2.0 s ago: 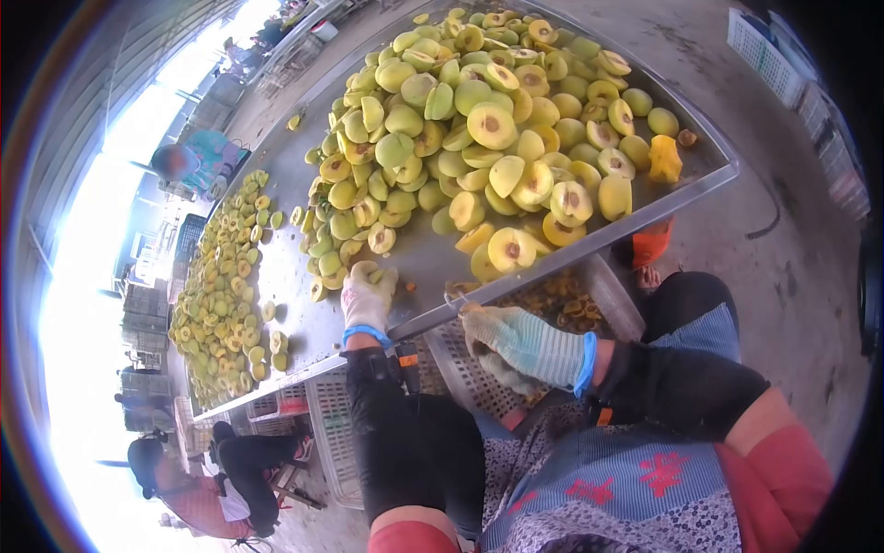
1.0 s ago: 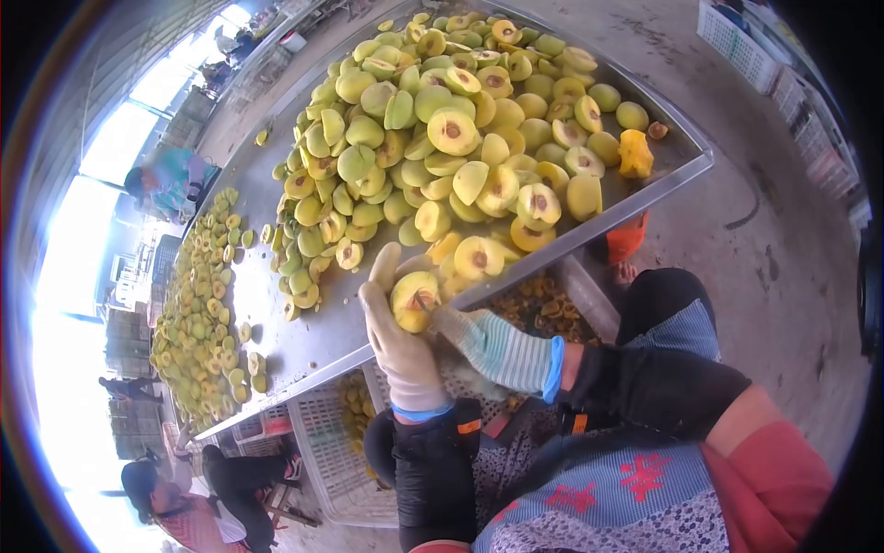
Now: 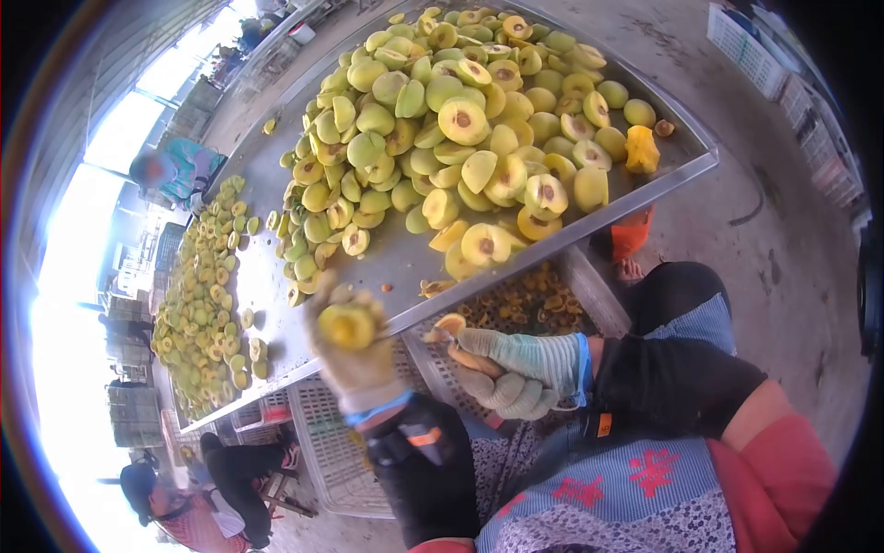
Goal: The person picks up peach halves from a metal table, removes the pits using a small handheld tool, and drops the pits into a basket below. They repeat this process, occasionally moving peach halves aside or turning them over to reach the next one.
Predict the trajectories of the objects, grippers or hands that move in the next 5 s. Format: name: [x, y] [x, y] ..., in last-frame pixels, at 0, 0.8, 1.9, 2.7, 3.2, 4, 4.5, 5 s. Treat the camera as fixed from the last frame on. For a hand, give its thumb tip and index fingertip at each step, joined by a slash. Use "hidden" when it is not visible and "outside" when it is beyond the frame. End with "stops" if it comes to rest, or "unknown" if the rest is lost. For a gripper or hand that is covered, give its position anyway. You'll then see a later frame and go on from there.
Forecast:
small pitting tool with metal loop: [456, 348] [477, 286] [447, 279] [444, 303] [445, 312] [446, 341] [463, 351] [474, 255]
yellow-green peach half: [485, 245] [485, 245] [421, 275] [428, 289] [434, 293] [431, 307] hidden hidden
left hand: [309, 300]/[327, 278] [471, 215]/[432, 226] [382, 266]/[400, 247] [362, 264]/[408, 270] [381, 253]/[420, 279] [370, 264]/[396, 292] [298, 305]/[296, 296] [436, 205]/[418, 204]
right hand: [457, 329]/[484, 388] [479, 299]/[484, 320] [444, 290]/[446, 288] [438, 308]/[431, 328] [435, 312]/[451, 357] [442, 327]/[477, 383] [452, 332]/[477, 387] [474, 264]/[475, 299]

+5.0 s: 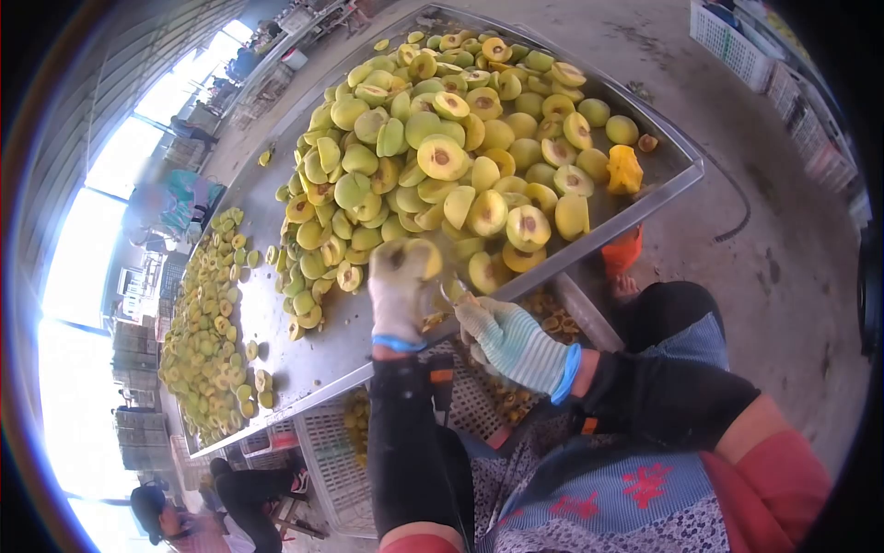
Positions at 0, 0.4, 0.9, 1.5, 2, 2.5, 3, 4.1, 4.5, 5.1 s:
small pitting tool with metal loop: [457, 296] [444, 304] [436, 328] [453, 348] hidden hidden hidden hidden hidden [455, 379]
yellow-green peach half: [423, 259] [412, 311] [409, 320] [425, 341] [419, 325] [419, 325] [420, 325] [423, 346] [407, 366] [317, 380]
left hand: [422, 243]/[406, 243] [368, 297]/[388, 281] [397, 304]/[388, 283] [401, 301]/[431, 303] [380, 292]/[413, 290] [389, 286]/[419, 291] [384, 290]/[418, 288] [368, 306]/[414, 308] [351, 324]/[403, 328] [274, 358]/[297, 344]
right hand: [457, 306]/[460, 337] [440, 311]/[445, 318] [428, 336]/[439, 336] [442, 354]/[453, 357] [461, 346]/[448, 332] [444, 356]/[426, 341] [441, 337]/[441, 369] [427, 366]/[438, 394] [420, 383]/[424, 397] [447, 378]/[470, 412]

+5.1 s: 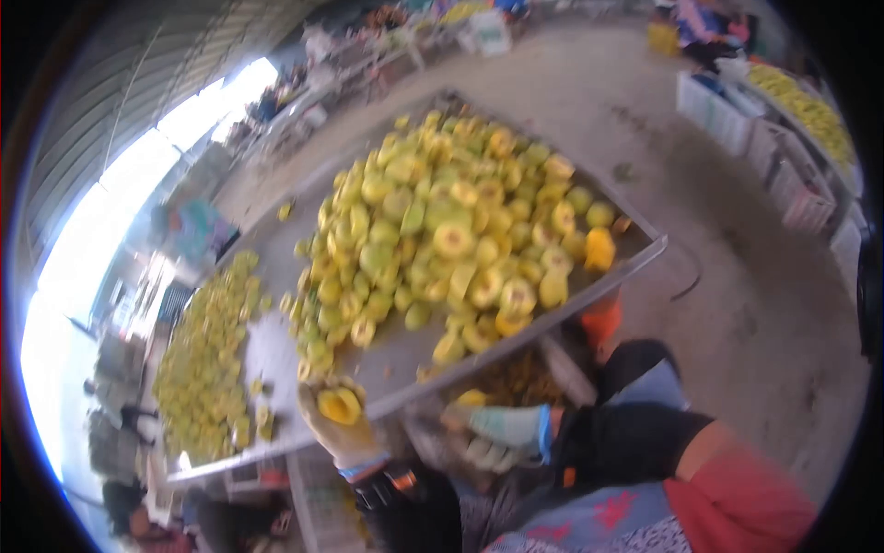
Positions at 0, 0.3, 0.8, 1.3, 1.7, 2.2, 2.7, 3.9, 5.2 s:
small pitting tool with metal loop: [453, 415] [454, 406] [484, 349] [471, 330] [455, 330] [459, 350] [470, 355] [599, 347] [510, 313]
yellow-green peach half: [449, 348] [449, 348] [454, 333] [439, 347] [423, 355] [439, 348] [451, 346] [640, 231] [624, 236]
left hand: [302, 384]/[322, 376] [313, 387]/[312, 379] [473, 329]/[455, 325] [408, 331]/[432, 318] [384, 340]/[415, 324] [436, 349]/[435, 320] [431, 338]/[445, 311] [643, 232]/[637, 212] [470, 296]/[463, 287]
right hand: [447, 414]/[464, 442] [450, 412]/[457, 431] [469, 363]/[471, 365] [451, 342]/[452, 328] [443, 347]/[446, 337] [455, 354]/[450, 350] [463, 363]/[466, 352] [587, 362]/[584, 316] [501, 332]/[507, 319]

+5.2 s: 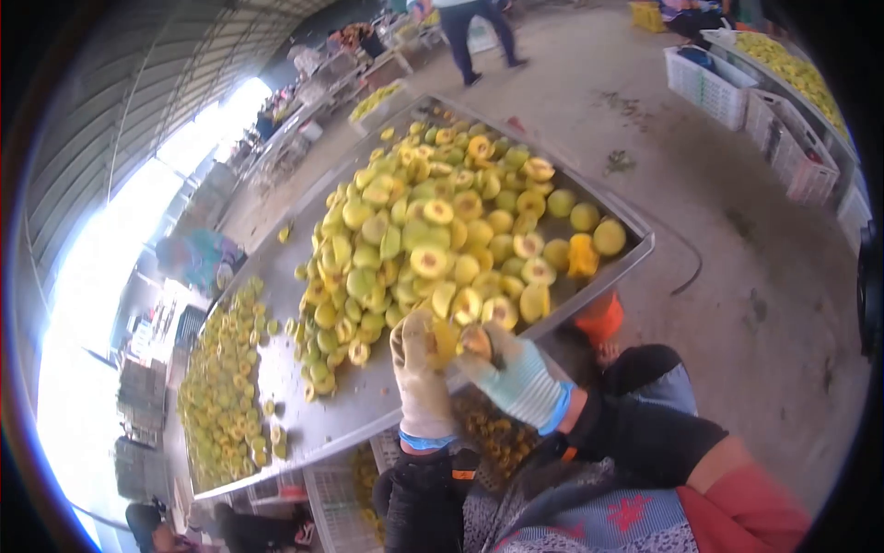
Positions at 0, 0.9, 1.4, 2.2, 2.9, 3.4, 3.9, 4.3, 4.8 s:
small pitting tool with metal loop: [474, 341] [431, 370] [424, 378] [425, 402] [429, 415] [441, 441] [446, 415] [430, 417] [436, 374]
yellow-green peach half: [441, 341] [413, 371] [401, 379] [414, 390] [421, 397] [358, 420] hidden hidden hidden
yellow-green peach half: hidden hidden hidden hidden hidden hidden hidden [370, 356] [416, 371]
left hand: [433, 327]/[429, 316] [380, 363]/[415, 343] [364, 363]/[393, 353] [376, 366]/[410, 376] [383, 368]/[422, 383] [313, 406]/[336, 407] [365, 343]/[347, 340] [386, 357]/[366, 353] [403, 354]/[408, 344]
right hand: [463, 362]/[473, 346] [419, 391]/[425, 372] [416, 386]/[422, 384] [421, 404]/[434, 434] [423, 406]/[446, 442] [433, 446]/[462, 468] [438, 417]/[450, 435] [436, 421]/[441, 431] [427, 383]/[423, 373]

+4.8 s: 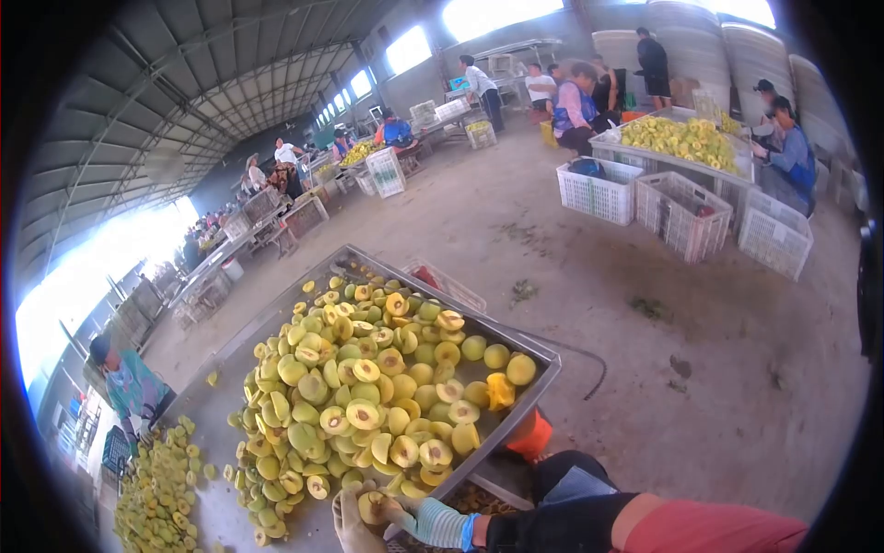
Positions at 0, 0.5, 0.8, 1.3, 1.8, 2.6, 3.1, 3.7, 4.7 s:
small pitting tool with metal loop: [389, 509] [384, 508] [383, 508] [387, 517] [386, 525] outside [388, 520] [385, 510] [393, 528]
yellow-green peach half: [318, 487] [318, 487] [318, 487] [318, 487] [318, 487] [318, 487] [329, 483] [349, 509] [373, 517]
left hand: [358, 494]/[360, 486] [318, 499]/[342, 485] [323, 501]/[351, 487] [335, 498]/[363, 491] [348, 492]/[385, 505] outside [331, 473]/[324, 473] [329, 496]/[352, 494] [361, 490]/[386, 509]
right hand: [384, 517]/[377, 510] [380, 517]/[377, 513] [380, 514]/[379, 516] [380, 522]/[389, 536] [386, 525]/[410, 549] [391, 549]/outside [386, 522]/[397, 544] [380, 514]/[382, 511] [390, 530]/[421, 550]

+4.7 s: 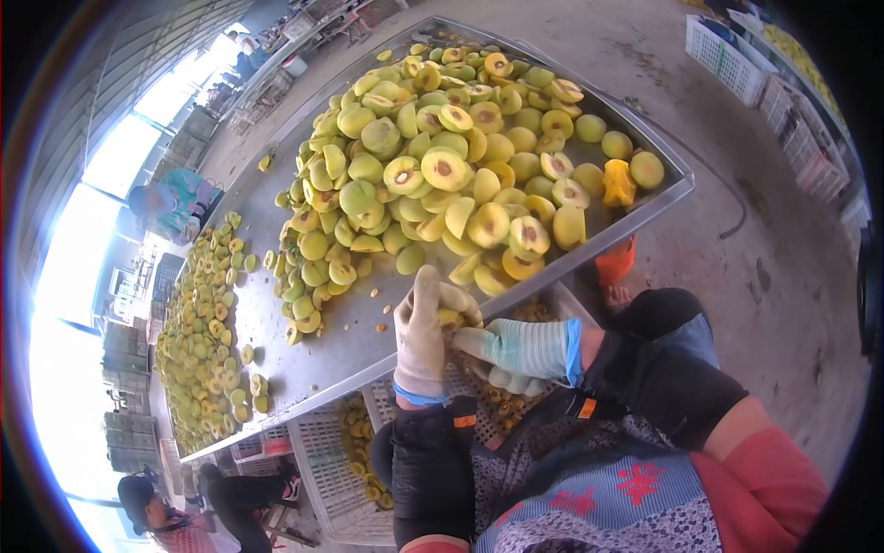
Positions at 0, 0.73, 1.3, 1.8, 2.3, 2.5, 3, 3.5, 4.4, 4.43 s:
small pitting tool with metal loop: [456, 336] [486, 381] [496, 325] [504, 296] [465, 266] [473, 279] [471, 279] [448, 306] [457, 331] [457, 331]
yellow-green peach half: [449, 319] [358, 369] hidden hidden hidden hidden hidden hidden hidden hidden
yellow-green peach half: hidden hidden [496, 223] [496, 223] [496, 223] [470, 250] [456, 277] [419, 296] [440, 312] [440, 313]
left hand: [424, 271]/[451, 305] [318, 338]/[339, 346] [436, 201]/[429, 208] [433, 216]/[439, 205] [461, 284]/[461, 255] [459, 245]/[452, 236] [432, 264]/[439, 252] [382, 276]/[414, 266] [394, 278]/[437, 289] [397, 278]/[438, 292]
right hand: [451, 338]/[484, 376] [478, 384]/[494, 392] [495, 332]/[512, 335] [500, 308]/[520, 309] [459, 283]/[460, 264] [465, 293]/[475, 292] [466, 289]/[473, 292] [443, 311]/[442, 317] [448, 337]/[440, 347] [447, 338]/[442, 354]

